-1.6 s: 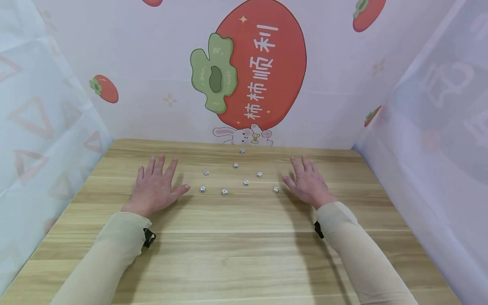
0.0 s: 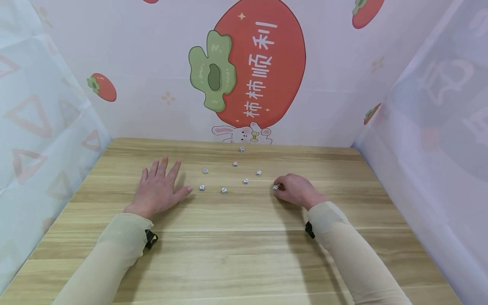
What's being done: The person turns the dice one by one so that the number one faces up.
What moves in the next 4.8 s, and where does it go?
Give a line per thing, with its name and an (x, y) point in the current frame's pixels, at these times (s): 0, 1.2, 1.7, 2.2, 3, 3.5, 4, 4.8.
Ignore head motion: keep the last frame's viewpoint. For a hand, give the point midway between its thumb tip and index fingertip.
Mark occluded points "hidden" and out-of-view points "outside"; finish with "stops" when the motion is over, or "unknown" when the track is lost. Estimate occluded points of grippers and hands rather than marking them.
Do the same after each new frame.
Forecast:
right hand: (272, 189) (269, 188) (266, 189) (262, 190) (263, 190) (261, 191) (262, 187) (265, 185)

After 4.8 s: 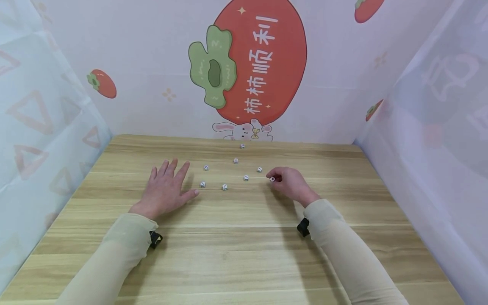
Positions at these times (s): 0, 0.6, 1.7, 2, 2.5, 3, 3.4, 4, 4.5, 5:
small white die: (272, 179) (282, 173) (286, 174) stops
right hand: (265, 182) (278, 174) (282, 177) stops

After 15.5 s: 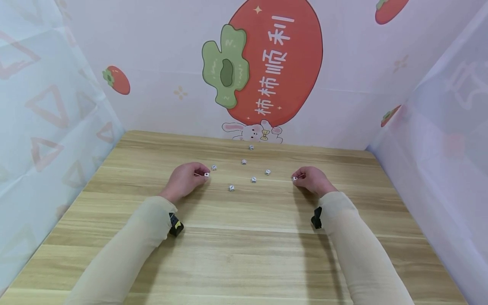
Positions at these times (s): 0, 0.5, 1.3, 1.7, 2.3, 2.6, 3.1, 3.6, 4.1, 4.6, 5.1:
right hand: (291, 181) (291, 181) (291, 181) (291, 181) (291, 181) (291, 182) (291, 181) (291, 182) (294, 174) (282, 169) (267, 169)

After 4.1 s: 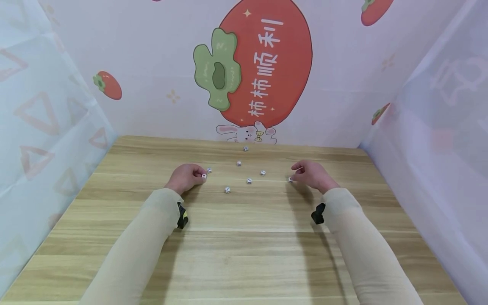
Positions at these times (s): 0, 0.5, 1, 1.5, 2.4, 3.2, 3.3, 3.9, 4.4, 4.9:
right hand: (289, 174) (277, 169) (262, 170) (258, 174) stops

